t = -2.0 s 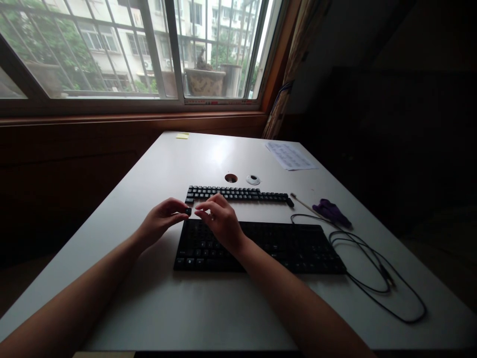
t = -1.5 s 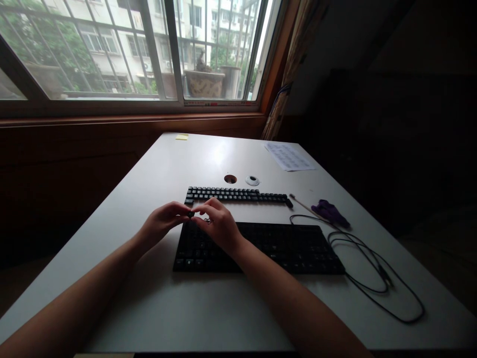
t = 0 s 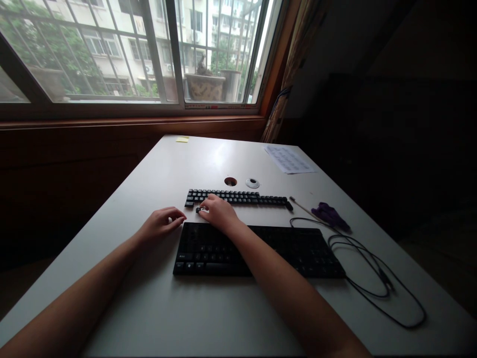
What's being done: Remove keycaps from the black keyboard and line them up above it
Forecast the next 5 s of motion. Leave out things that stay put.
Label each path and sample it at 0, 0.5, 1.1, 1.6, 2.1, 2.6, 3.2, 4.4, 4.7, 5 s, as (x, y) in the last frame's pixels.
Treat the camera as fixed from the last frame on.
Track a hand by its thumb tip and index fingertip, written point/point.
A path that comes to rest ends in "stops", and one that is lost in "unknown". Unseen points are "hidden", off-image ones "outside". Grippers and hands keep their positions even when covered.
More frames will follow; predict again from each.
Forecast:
wire keycap puller: (207, 211) (206, 210) (205, 212) (203, 214) (201, 215) (204, 214) (199, 217) stops
left hand: (185, 219)/(186, 221) (185, 219)/(186, 220) (193, 224)/(198, 212) (193, 223)/(198, 213) (192, 223)/(198, 213) (190, 221)/(196, 214) (190, 222)/(197, 216) (188, 218)/(193, 212) stops

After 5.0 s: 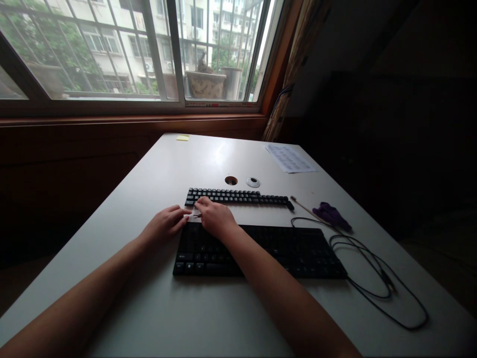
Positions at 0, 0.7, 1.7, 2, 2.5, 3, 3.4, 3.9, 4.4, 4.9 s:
wire keycap puller: (198, 216) (197, 216) (198, 217) (200, 213) (201, 212) (201, 212) (201, 212) (201, 213) (206, 207) (215, 211)
left hand: (188, 217)/(193, 214) (188, 217)/(194, 215) (188, 218)/(193, 212) (186, 216)/(191, 209) (185, 214)/(190, 202) (184, 214)/(191, 202) (185, 214)/(191, 203) (185, 214)/(191, 203) (184, 214)/(189, 201) (188, 221)/(188, 223)
right hand: (203, 214)/(195, 207) (202, 215)/(195, 206) (202, 215)/(195, 205) (205, 213)/(199, 205) (203, 213)/(200, 207) (203, 213)/(200, 208) (203, 213)/(201, 209) (203, 213)/(200, 209) (203, 203)/(203, 203) (216, 190)/(209, 206)

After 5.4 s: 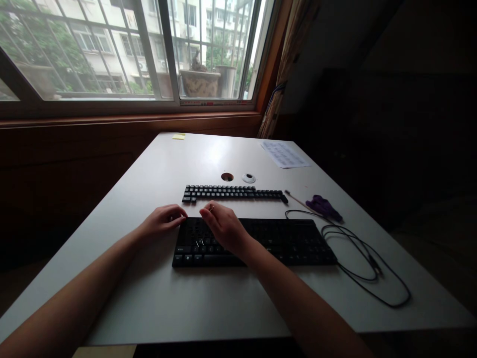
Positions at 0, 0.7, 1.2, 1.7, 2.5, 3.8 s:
black keycap: (200, 244) (200, 244) (199, 241) (197, 233) (190, 219) (192, 220)
wire keycap puller: (205, 224) (202, 229) (206, 225) (209, 221) (207, 213) (206, 218)
right hand: (203, 211)/(205, 219) (194, 226)/(205, 231) (209, 211)/(210, 224) (214, 204)/(210, 215) (220, 198)/(212, 206) (199, 222)/(197, 217)

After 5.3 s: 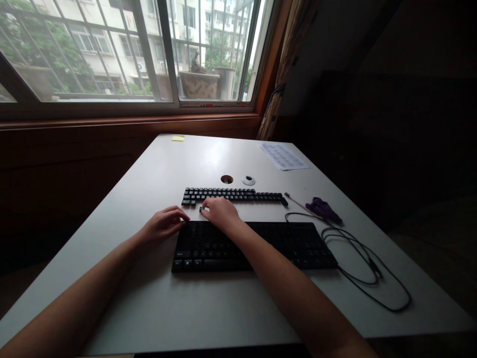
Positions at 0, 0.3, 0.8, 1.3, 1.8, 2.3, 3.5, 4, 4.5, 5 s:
left hand: (186, 224)/(189, 223) (185, 224)/(189, 222) (185, 224)/(189, 223) (185, 223)/(190, 223) (186, 224)/(190, 222) (185, 224)/(190, 223) (194, 219)/(194, 213) stops
right hand: (204, 210)/(204, 207) (203, 209)/(204, 206) (205, 211)/(202, 208) (204, 210)/(199, 204) (203, 212)/(198, 205) (202, 211)/(198, 205) (202, 211)/(199, 204) (202, 212)/(199, 203) (201, 211)/(198, 203) (203, 211)/(200, 198)

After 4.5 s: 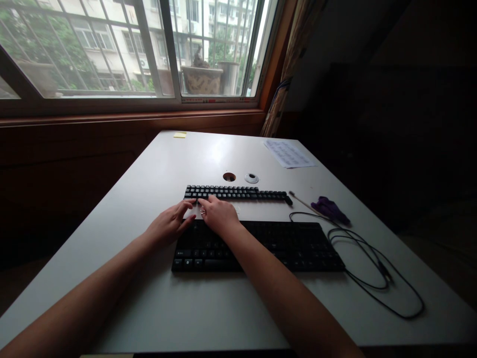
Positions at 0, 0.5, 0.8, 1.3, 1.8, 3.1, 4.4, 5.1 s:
wire keycap puller: (203, 212) (204, 211) (204, 212) (204, 212) (203, 212) (203, 212) (232, 202) (214, 230)
left hand: (194, 217)/(195, 211) (194, 217)/(195, 209) (194, 216)/(194, 209) (194, 217)/(195, 209) (194, 217)/(196, 209) (194, 216)/(197, 207) (183, 217)/(187, 217) (184, 220)/(187, 221)
right hand: (203, 209)/(200, 201) (204, 209)/(201, 196) (203, 210)/(200, 198) (203, 210)/(199, 199) (202, 211)/(200, 199) (203, 209)/(200, 197) (230, 181)/(227, 194) (205, 219)/(214, 230)

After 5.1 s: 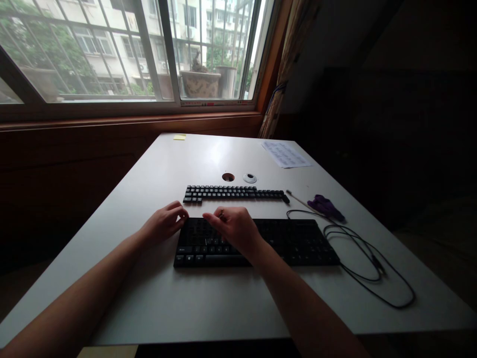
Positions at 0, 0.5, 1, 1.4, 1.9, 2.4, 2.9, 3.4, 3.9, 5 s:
black keycap: (209, 243) (209, 243) (209, 234) (203, 237) (203, 235) (202, 234) (192, 227) (187, 217) (190, 220) (195, 219)
wire keycap puller: (214, 227) (214, 227) (219, 221) (213, 223) (213, 222) (212, 223) (209, 220) (207, 215) (210, 220) (212, 219)
left hand: (185, 219)/(188, 220) (185, 220)/(187, 220) (187, 221)/(190, 221) (195, 235)/(201, 227) (194, 234)/(203, 233) (194, 237)/(201, 235) (187, 228)/(192, 226) (183, 219)/(187, 215) (186, 222)/(190, 219) (189, 224)/(194, 220)
right hand: (206, 216)/(214, 227) (205, 218)/(217, 231) (215, 206)/(218, 219) (210, 209)/(213, 220) (211, 208)/(212, 219) (210, 208)/(213, 221) (213, 204)/(212, 214) (215, 202)/(210, 212) (215, 204)/(213, 215) (205, 217)/(202, 215)

